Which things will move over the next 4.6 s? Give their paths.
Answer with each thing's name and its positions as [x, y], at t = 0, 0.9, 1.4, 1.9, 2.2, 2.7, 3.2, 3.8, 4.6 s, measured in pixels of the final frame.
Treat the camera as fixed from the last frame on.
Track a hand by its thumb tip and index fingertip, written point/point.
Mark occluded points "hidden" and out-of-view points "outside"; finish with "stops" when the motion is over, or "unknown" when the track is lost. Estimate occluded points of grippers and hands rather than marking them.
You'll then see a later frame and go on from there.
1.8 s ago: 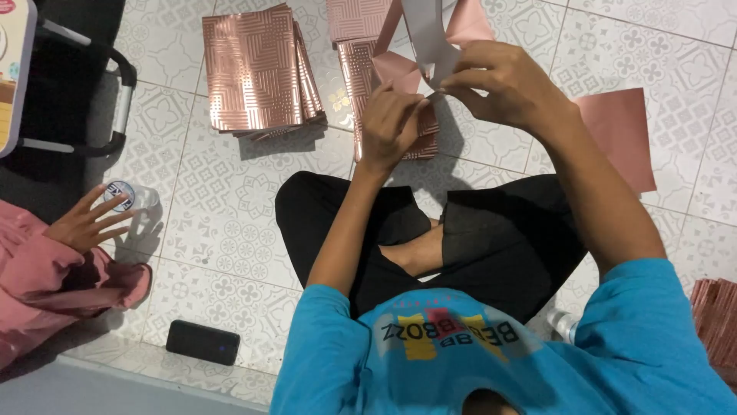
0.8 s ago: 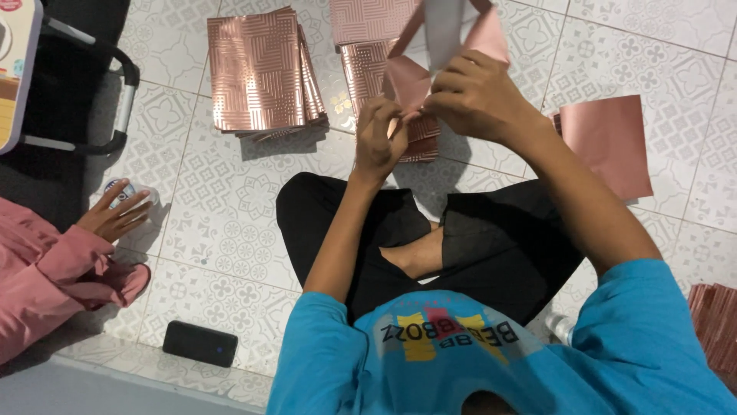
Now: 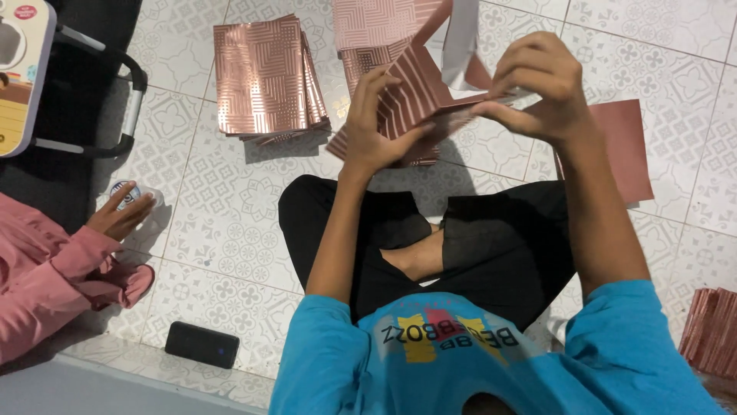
rose-gold patterned paper bag: [417, 92] [404, 123] [401, 122] [404, 114] [404, 114] [404, 114] [403, 121] [398, 115] [385, 112]
left hand: [431, 130]/[395, 77] [447, 133]/[428, 79] [449, 130]/[430, 79] [446, 132]/[428, 76] [444, 132]/[428, 76] [429, 125]/[425, 86] [422, 118]/[430, 91] [410, 110]/[417, 108] [418, 106]/[423, 103]
right hand: [467, 113]/[493, 98] [446, 82]/[445, 68] [445, 102]/[449, 92] [440, 102]/[441, 101] [439, 104]/[440, 100] [429, 135]/[433, 105] [434, 121]/[431, 93] [438, 113]/[431, 102] [437, 101]/[428, 93]

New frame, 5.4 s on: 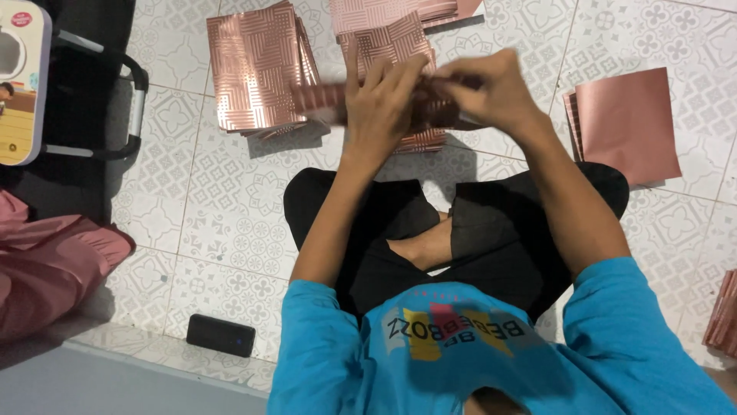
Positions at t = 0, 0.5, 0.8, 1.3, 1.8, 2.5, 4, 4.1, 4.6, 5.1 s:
rose-gold patterned paper bag: [397, 101] [388, 65] [370, 94] [383, 122] [381, 116] [395, 99] [391, 105] [391, 105] [384, 78] [401, 63]
left hand: [420, 77]/[424, 59] [424, 157]/[416, 139] [398, 138]/[414, 125] [423, 141]/[416, 81] [425, 116]/[424, 69] [427, 112]/[422, 53] [421, 85]/[428, 71] [417, 84]/[426, 71] [434, 58]/[435, 44] [373, 84]/[342, 55]
right hand: [432, 88]/[430, 82] [452, 73]/[458, 58] [428, 93]/[417, 94] [431, 101]/[427, 56] [435, 103]/[428, 46] [435, 84]/[436, 80] [430, 96]/[430, 83] [432, 93]/[428, 80] [444, 60]/[435, 52] [447, 64]/[454, 54]

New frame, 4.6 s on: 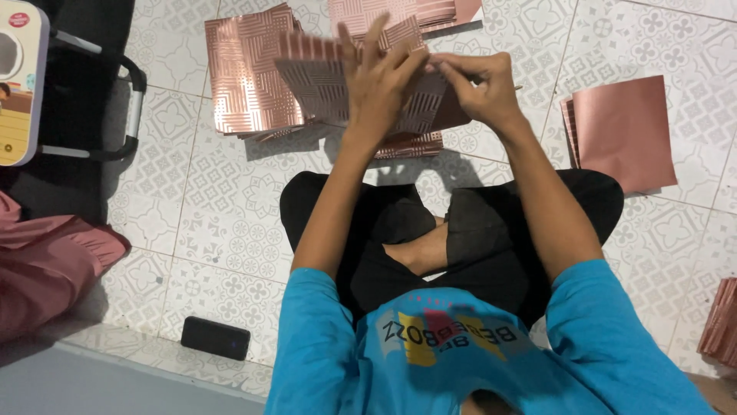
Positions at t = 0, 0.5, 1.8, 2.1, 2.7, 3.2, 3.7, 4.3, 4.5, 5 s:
rose-gold patterned paper bag: [380, 83] [398, 68] [392, 83] stops
left hand: [430, 64]/[431, 51] [368, 89]/[339, 59] [370, 137]/[373, 128] [377, 118]/[374, 121] [372, 89]/[380, 74] [369, 91]/[378, 72] [390, 116]/[378, 100] [373, 107]/[374, 104] [385, 126]/[379, 102] [385, 132]/[381, 120]
right hand: [439, 67]/[430, 58] [443, 70]/[450, 60] [434, 130]/[417, 116] [422, 105]/[423, 108] [415, 85]/[415, 89] [413, 107]/[403, 73] [419, 93]/[412, 73] [415, 97]/[412, 96] [427, 109]/[410, 99] [380, 116]/[374, 101]

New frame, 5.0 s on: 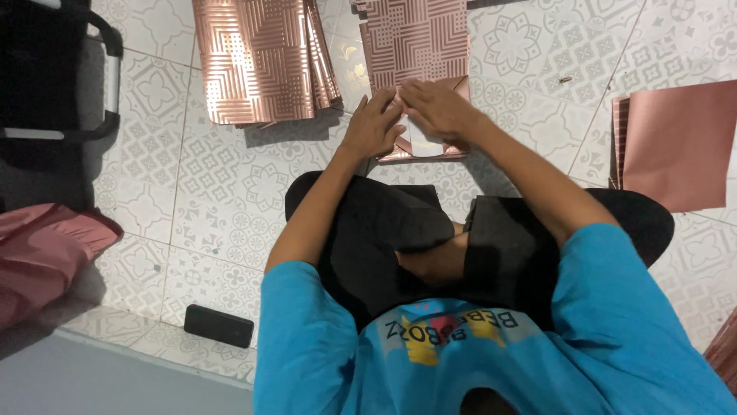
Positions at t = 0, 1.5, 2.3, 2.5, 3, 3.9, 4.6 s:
left hand: [406, 126]/[401, 108] [416, 155]/[405, 106] [401, 114]/[398, 103] [406, 117]/[407, 108] [402, 117]/[406, 109] [423, 136]/[401, 119] [380, 113]/[389, 127]
right hand: [403, 111]/[396, 87] [445, 142]/[444, 97] [445, 108]/[443, 93] [440, 116]/[437, 105] [401, 123]/[419, 102] [444, 103]/[467, 79] [459, 94]/[491, 54]

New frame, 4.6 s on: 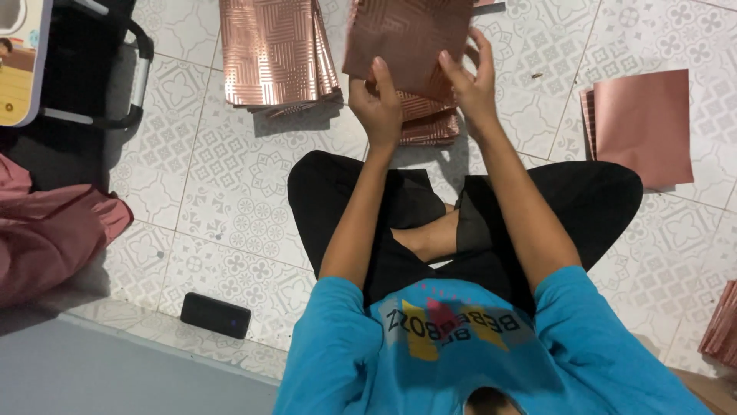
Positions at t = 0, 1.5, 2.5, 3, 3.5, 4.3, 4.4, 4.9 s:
rose-gold patterned paper bag: [408, 40] [414, 73] [408, 68] [419, 73] [434, 94] [405, 61] [405, 78] [414, 75]
stack of folded rose-gold bags: [424, 121] [424, 121] [409, 72] [421, 69] [437, 84] [405, 65] [405, 80] [413, 83]
left hand: [378, 64]/[385, 83] [399, 160]/[392, 114] [395, 111]/[373, 111] [407, 108]/[391, 88] [413, 113]/[398, 87] [403, 98]/[370, 92] [404, 109]/[374, 102] [418, 112]/[413, 83]
right hand: [443, 54]/[468, 27] [425, 162]/[430, 105] [431, 111]/[461, 92] [446, 100]/[455, 87] [432, 105]/[462, 87] [431, 97]/[455, 67] [421, 109]/[452, 78] [415, 105]/[414, 81]

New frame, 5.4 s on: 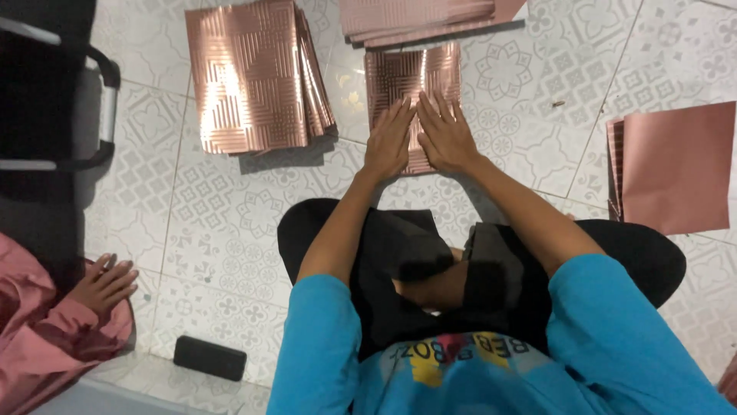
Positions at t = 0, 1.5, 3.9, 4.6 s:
pink patterned unfolded paper bag: [420, 16] [420, 16] [529, 97] [444, 111]
left hand: [409, 133]/[416, 108] [435, 137]/[427, 111] [406, 63]/[414, 72] [364, 138]/[354, 111]
right hand: [415, 135]/[414, 105] [465, 48]/[470, 33] outside [537, 103]/[537, 91]

